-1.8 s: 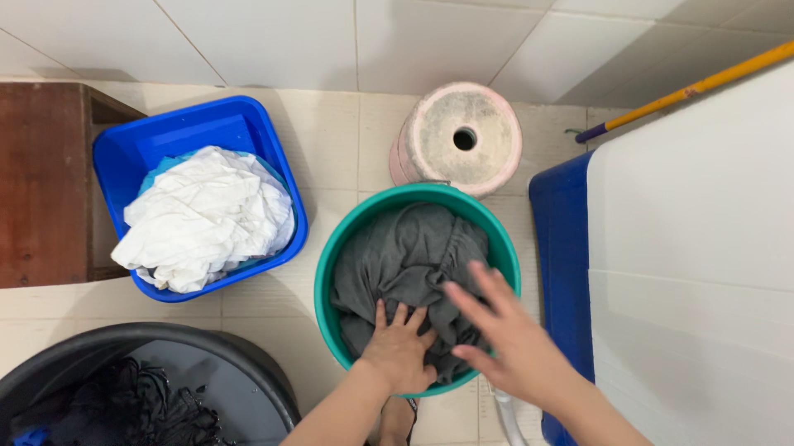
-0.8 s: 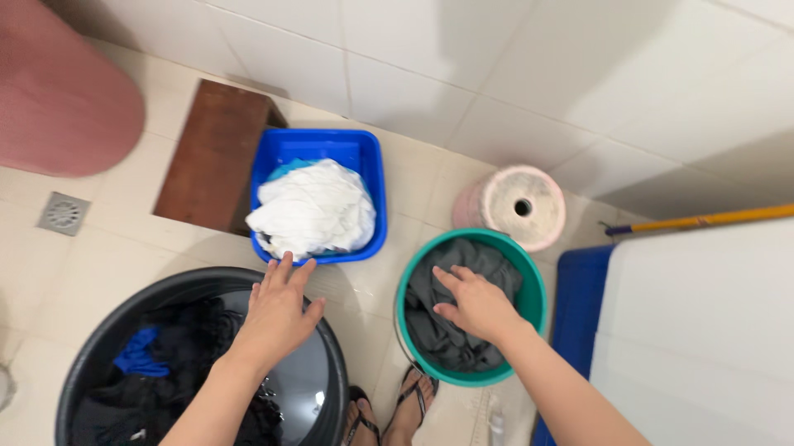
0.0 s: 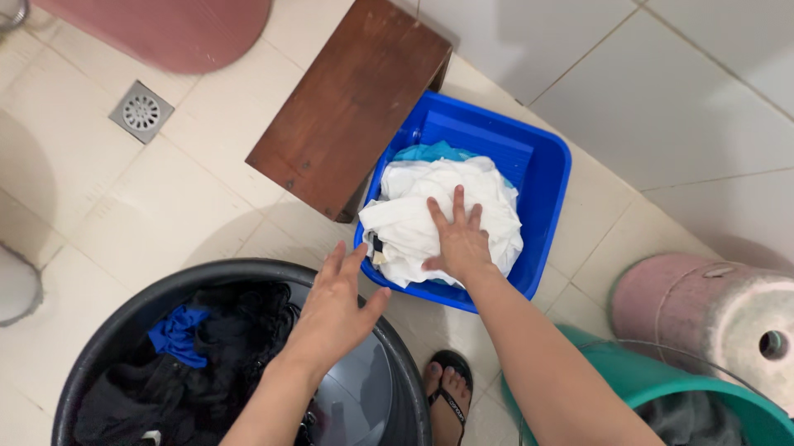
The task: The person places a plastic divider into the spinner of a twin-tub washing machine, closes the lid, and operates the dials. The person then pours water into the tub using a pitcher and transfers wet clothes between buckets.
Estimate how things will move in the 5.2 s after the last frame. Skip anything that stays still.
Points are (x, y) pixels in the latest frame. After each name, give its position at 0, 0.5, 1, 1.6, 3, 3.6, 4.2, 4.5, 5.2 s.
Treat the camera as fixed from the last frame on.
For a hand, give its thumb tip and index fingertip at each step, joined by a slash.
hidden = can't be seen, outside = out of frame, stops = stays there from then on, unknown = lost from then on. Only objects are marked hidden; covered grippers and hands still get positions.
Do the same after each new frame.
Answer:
large white garment: (440, 221) (462, 243) outside outside (585, 364) (613, 409) stops
bundle of white, pink and turquoise clothes: (432, 154) (432, 154) (432, 154) (432, 154) (432, 154) (432, 154) (432, 154) (418, 157) (578, 275)
left hand: (384, 293)/(358, 244) (339, 270)/(350, 271) outside outside (527, 386)/(547, 352) (479, 387)/(467, 338) (366, 228)/(353, 191) (363, 220)/(351, 187) (427, 253)/(418, 259)
right hand: (429, 268)/(432, 200) (514, 283)/(534, 232) outside outside (562, 399)/(590, 340) (602, 386)/(601, 343) (451, 179)/(496, 136) (433, 165)/(481, 136) (607, 343)/(604, 286)

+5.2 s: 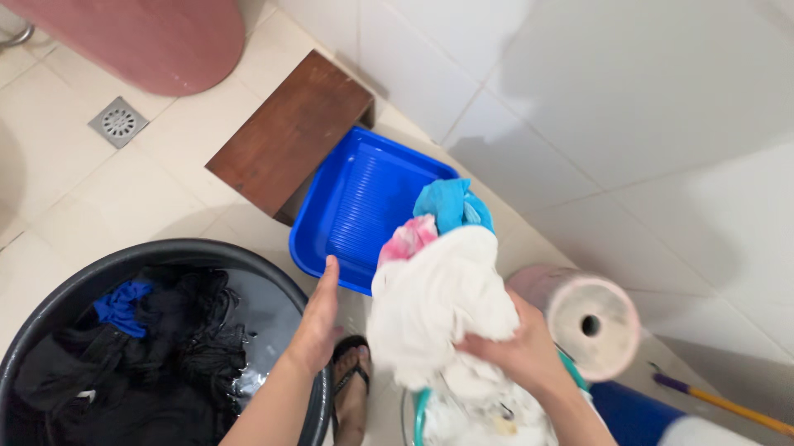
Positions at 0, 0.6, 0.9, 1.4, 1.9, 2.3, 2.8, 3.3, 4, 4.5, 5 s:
bundle of white, pink and turquoise clothes: (437, 285) (517, 406) (514, 361) (484, 332) (512, 346) (506, 388) stops
blue square plastic basin: (370, 211) (370, 211) (370, 211) (370, 211) (370, 211) (370, 211) (370, 211) (370, 211) (375, 121) (395, 147) (367, 255)
left hand: (329, 259)/(333, 267) (473, 394)/(462, 380) (503, 412)/(537, 340) (457, 364)/(498, 314) (473, 369)/(495, 332) (341, 430)/(328, 379) outside outside/(77, 438) (210, 228)/(188, 201) (166, 279)/(139, 250) (47, 426)/(15, 381)
right hand: (462, 344)/(470, 297) outside/(605, 400) (507, 434)/(580, 374) (475, 386)/(521, 324) (515, 403)/(539, 341) (527, 419)/(538, 399) (444, 400)/(452, 375) (409, 330)/(422, 306) (344, 214)/(341, 190) (406, 188)/(404, 171) (356, 276)/(362, 219)

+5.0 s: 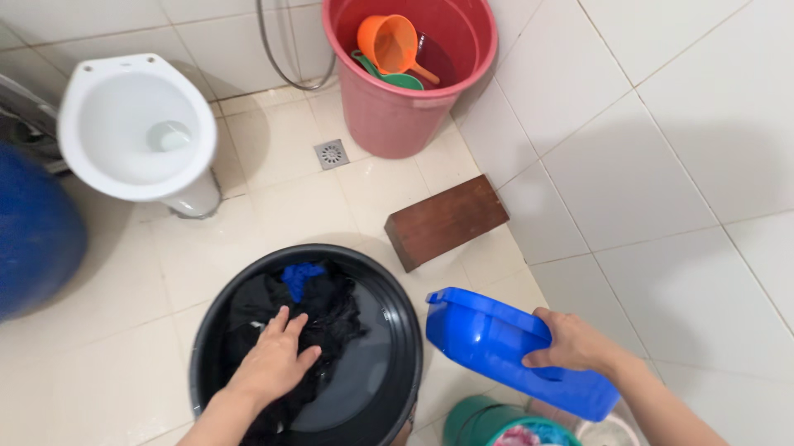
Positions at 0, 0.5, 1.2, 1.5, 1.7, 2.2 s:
blue square plastic basin: (519, 351) (433, 313) (123, 198) (129, 146) (154, 108) (172, 88)
left hand: (317, 351)/(301, 312) (220, 312)/(214, 288) (85, 259)/(105, 253) (71, 208)/(72, 196) (97, 173)/(98, 161) (108, 143)/(105, 129)
right hand: (529, 364)/(535, 330) (436, 366)/(433, 326) (185, 285)/(155, 218) (249, 219)/(256, 178) (249, 191)/(265, 164) (268, 172)/(287, 157)

